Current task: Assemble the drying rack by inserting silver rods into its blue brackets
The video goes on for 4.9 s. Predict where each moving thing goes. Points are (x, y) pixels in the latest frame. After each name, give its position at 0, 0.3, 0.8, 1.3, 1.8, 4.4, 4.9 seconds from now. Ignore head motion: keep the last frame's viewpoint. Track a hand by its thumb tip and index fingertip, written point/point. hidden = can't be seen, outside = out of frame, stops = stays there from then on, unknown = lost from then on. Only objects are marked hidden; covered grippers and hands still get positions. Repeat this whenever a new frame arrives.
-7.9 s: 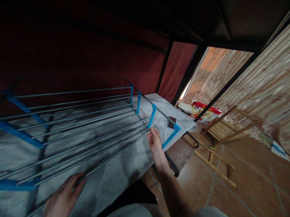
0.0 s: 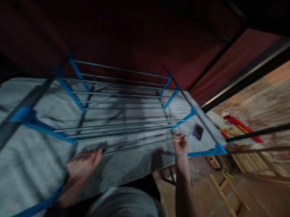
silver metal rod: (132, 147) (138, 148) (140, 147) (140, 146) (136, 147) (138, 143) (134, 146)

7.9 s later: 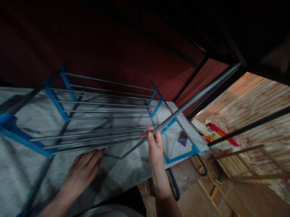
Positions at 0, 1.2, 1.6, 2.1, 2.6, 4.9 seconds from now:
silver metal rod: (154, 131) (121, 151) (118, 154) (122, 152) (123, 152) (110, 170)
left hand: (100, 162)/(106, 150) (110, 168)/(119, 158) (105, 162)/(110, 155) (102, 167)/(106, 157) (105, 167)/(105, 159) unknown
right hand: (150, 133)/(148, 129) (130, 152)/(122, 147) (122, 156)/(115, 152) (135, 150)/(131, 147) (138, 149)/(134, 147) (132, 186)/(131, 171)

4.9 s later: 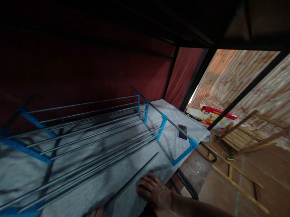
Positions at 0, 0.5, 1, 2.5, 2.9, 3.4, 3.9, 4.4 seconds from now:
right hand: (144, 207)/(138, 191) (144, 195)/(136, 195) (146, 198)/(134, 198) (142, 200)/(134, 197) (142, 198)/(135, 195) (155, 176)/(154, 166) (164, 153)/(161, 155) (169, 148)/(167, 151)

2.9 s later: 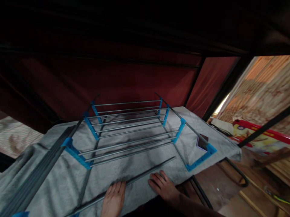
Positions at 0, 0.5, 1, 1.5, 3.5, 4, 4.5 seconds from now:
silver metal rod: (132, 180) (141, 177) (142, 176) (141, 175) (141, 175) (143, 173) (143, 172)
left hand: (118, 191)/(125, 184) (128, 189)/(129, 183) (133, 189)/(131, 184) (133, 184)/(131, 178) (119, 182)/(119, 183) (114, 179)/(112, 184) (114, 182)/(113, 186)
right hand: (155, 188)/(149, 182) (169, 172)/(169, 164) (180, 154)/(177, 155) (186, 152)/(183, 153) unknown

